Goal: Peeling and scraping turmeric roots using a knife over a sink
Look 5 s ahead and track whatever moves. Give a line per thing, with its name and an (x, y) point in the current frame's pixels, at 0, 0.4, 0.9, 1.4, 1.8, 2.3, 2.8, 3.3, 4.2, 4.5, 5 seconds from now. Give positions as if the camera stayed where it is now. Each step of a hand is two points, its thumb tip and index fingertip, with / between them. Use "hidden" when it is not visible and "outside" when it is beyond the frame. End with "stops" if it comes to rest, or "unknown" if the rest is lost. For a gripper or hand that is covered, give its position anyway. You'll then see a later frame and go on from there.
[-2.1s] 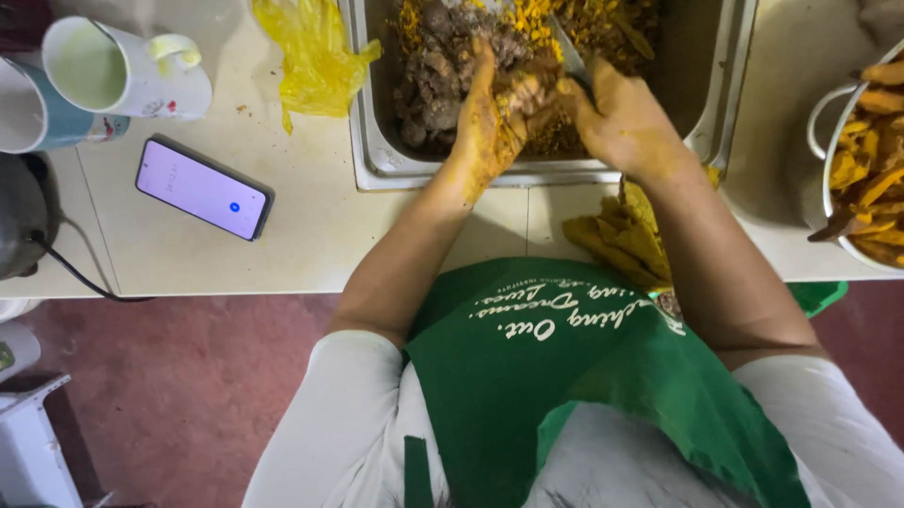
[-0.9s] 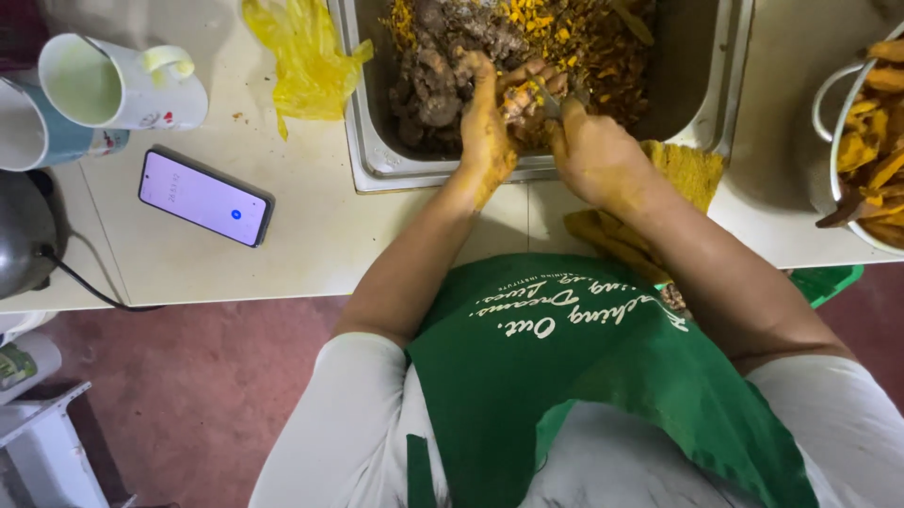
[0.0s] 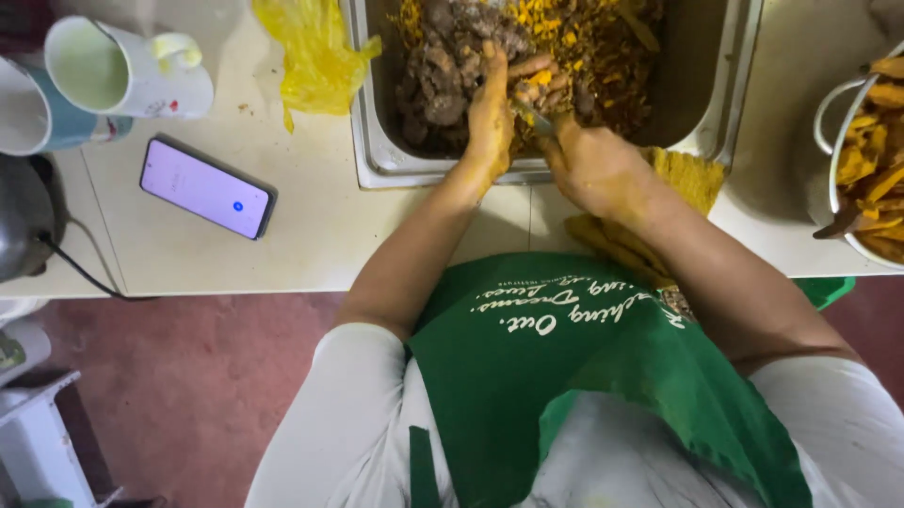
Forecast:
small kitchen knife: (547, 130) (565, 108) (536, 137) (555, 116) (557, 96) (554, 111) (564, 105) (571, 127) (552, 134) (558, 118) (551, 111)
left hand: (486, 50)/(550, 62) (471, 56)/(537, 55) (466, 58)/(525, 54) (474, 59)/(535, 65) (476, 53)/(528, 48) (495, 54)/(537, 44) (477, 40)/(495, 23) (504, 55)/(560, 61) (524, 53)/(560, 57) (486, 47)/(537, 40) (476, 40)/(553, 42)
right hand: (552, 134)/(564, 138) (555, 128)/(569, 124) (547, 153)/(558, 152) (552, 122)/(570, 128) (547, 107)/(558, 127) (528, 111)/(539, 128) (532, 109)/(549, 117) (540, 132)/(558, 144) (526, 120)/(544, 159) (527, 121)/(533, 120) (528, 123)/(547, 126)

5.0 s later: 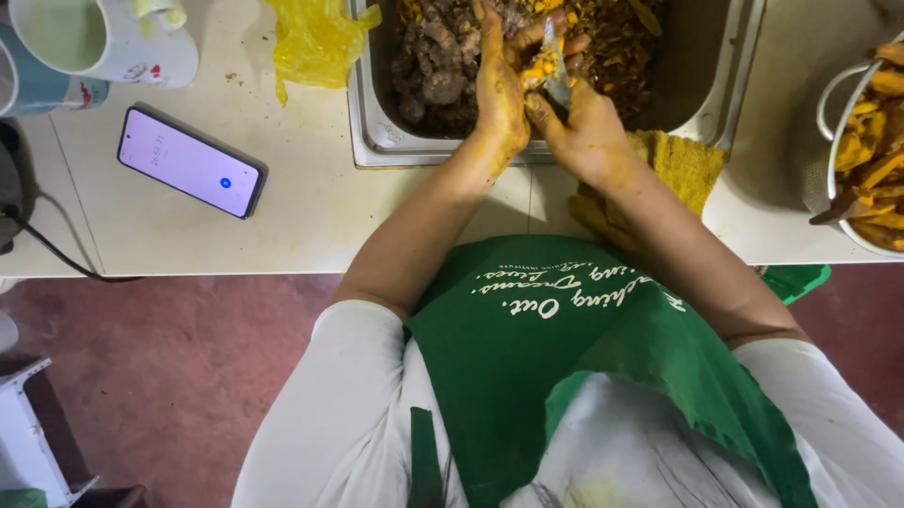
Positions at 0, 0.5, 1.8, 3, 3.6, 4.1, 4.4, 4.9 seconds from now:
small kitchen knife: (559, 93) (536, 107) (601, 59) (525, 97) (525, 96) (536, 76) (543, 92) (590, 115)
turmeric root being peeled: (541, 68) (545, 73) (581, 19) (513, 48) (514, 66) (515, 81) stops
left hand: (487, 13)/(565, 20) (482, 20)/(573, 34) (571, 32)/(572, 2) (493, 34)/(515, 31) (497, 68)/(513, 83) (501, 70)/(517, 98) (498, 67)/(515, 99) (499, 72)/(510, 72)
right hand: (535, 105)/(554, 108) (525, 118)/(546, 139) (569, 33)/(598, 18) (529, 106)/(537, 37) (530, 109)/(535, 51) (533, 90)/(529, 40) (527, 70)/(520, 47) (568, 56)/(564, 44)

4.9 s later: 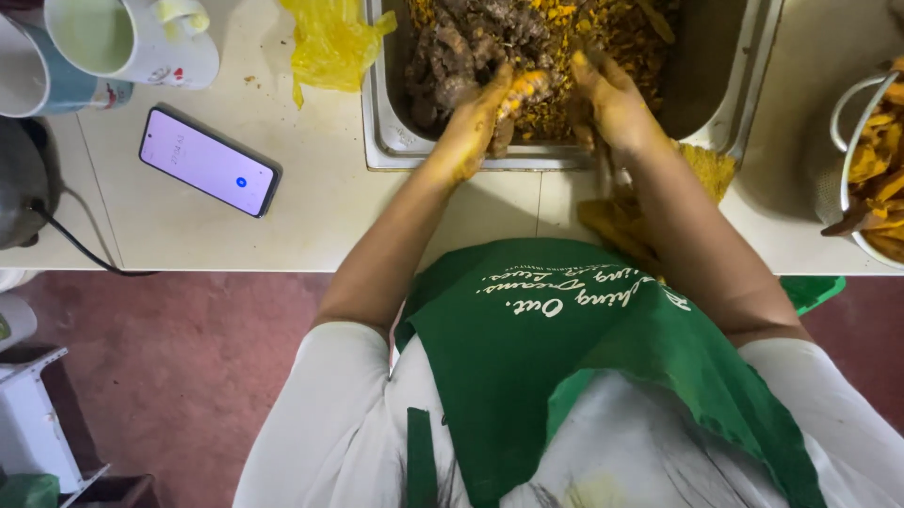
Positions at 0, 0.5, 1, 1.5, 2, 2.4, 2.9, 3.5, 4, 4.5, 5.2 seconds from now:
small kitchen knife: (596, 120) (637, 124) (586, 120) (574, 105) (524, 89) (530, 94) (542, 95) (571, 53) (576, 50) (578, 45) (564, 32)
turmeric root being peeled: (521, 92) (582, 76) (531, 36) (519, 67) (511, 55) (518, 50) (528, 49) (521, 43) (539, 26) (538, 36) (528, 45)
left hand: (506, 77)/(517, 77) (570, 94)/(543, 48) (528, 15)/(542, 4) (519, 41)/(527, 47) (519, 37)/(531, 23) (520, 35)/(537, 28) (515, 56)/(524, 26) (532, 49)/(534, 23) outside (542, 9)/outside (532, 4)/(546, 7)
right hand: (574, 62)/(571, 50) (624, 56)/(608, 70) (564, 79)/(561, 91) (552, 80)/(562, 69) (543, 101)/(553, 86) (546, 100)/(562, 99) (575, 120)/(581, 112) (561, 71)/(570, 70) (530, 51)/(560, 19) (548, 50)/(565, 15) (559, 41)/(567, 38)

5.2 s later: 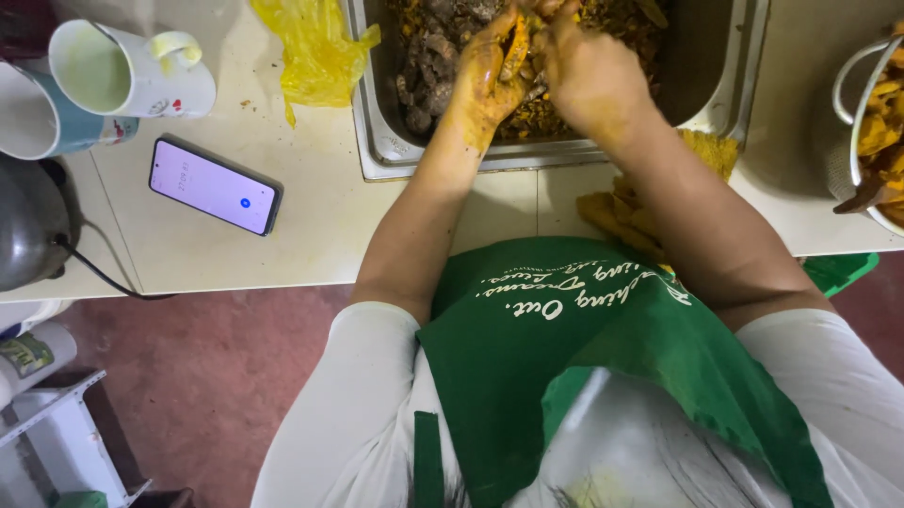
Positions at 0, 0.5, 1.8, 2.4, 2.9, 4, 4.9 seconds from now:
small kitchen knife: (548, 34) (534, 75) (548, 67) (570, 30) (562, 25) (508, 120) (535, 69)
turmeric root being peeled: (516, 48) (520, 43) (533, 35) (524, 54) (524, 40) (521, 36) (509, 35)
left hand: (516, 7)/(531, 9) (513, 50)/(532, 14) (528, 14)/(541, 7) (540, 72)/(527, 15) (521, 12)/(537, 3) (553, 21)/outside outside
right hand: (543, 44)/(553, 39) (554, 81)/(558, 79) (546, 63)/(565, 59) (564, 48)/(578, 33) (555, 40)/(573, 36) (516, 127)/(524, 117) (528, 78)/(545, 77)

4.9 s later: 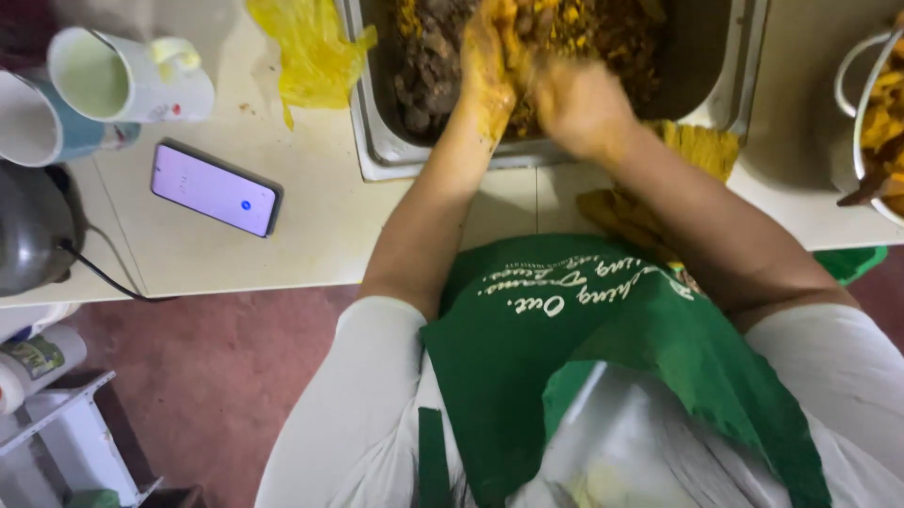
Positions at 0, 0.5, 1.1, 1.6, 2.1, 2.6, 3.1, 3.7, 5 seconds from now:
small kitchen knife: (534, 73) (531, 86) (604, 53) (620, 99) (608, 99) (548, 87) (555, 98) (558, 75) (550, 105)
turmeric root being peeled: (508, 40) (522, 49) (543, 2) (523, 24) (507, 41) (495, 55) (533, 93) (536, 69) (526, 39)
left hand: outside (519, 22)/(537, 8) (563, 15)/outside (637, 164)/(699, 63) (815, 181)/(895, 95) (470, 54)/(465, 33) (527, 102)/(534, 76) (531, 86)/(534, 62) (511, 91)/(515, 39)
right hand: (527, 82)/(544, 81) (532, 103)/(555, 99) (582, 55)/(586, 39) (593, 56)/(587, 63) (610, 65)/(590, 64) (552, 90)/(555, 71) (548, 110)/(565, 30) (551, 85)/(559, 22) (530, 31)/(529, 27)

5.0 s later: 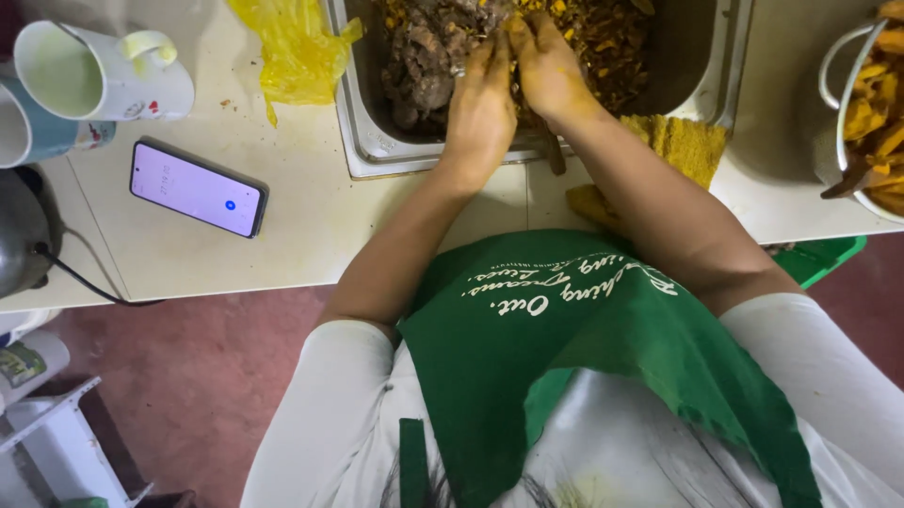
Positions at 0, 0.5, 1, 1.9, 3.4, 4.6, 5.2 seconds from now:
small kitchen knife: (537, 99) (599, 73) (547, 53) (525, 73) (558, 57) (596, 91) (527, 104)
turmeric root being peeled: (511, 31) (507, 37) (512, 52) (513, 62) (520, 86) (555, 61) (513, 96)
left hand: (497, 85)/(500, 32) (500, 71)/(499, 26) (503, 72)/(501, 42) (508, 64)/(518, 27) (504, 83)/(527, 80) (556, 80)/(555, 49) (513, 79)/(529, 70)
right hand: (516, 23)/(515, 19) (570, 14)/(579, 35) (549, 66)/(550, 14) (533, 89)/(549, 17) (554, 49)/(551, 16) (556, 47)/(564, 24) (532, 119)/(547, 46)

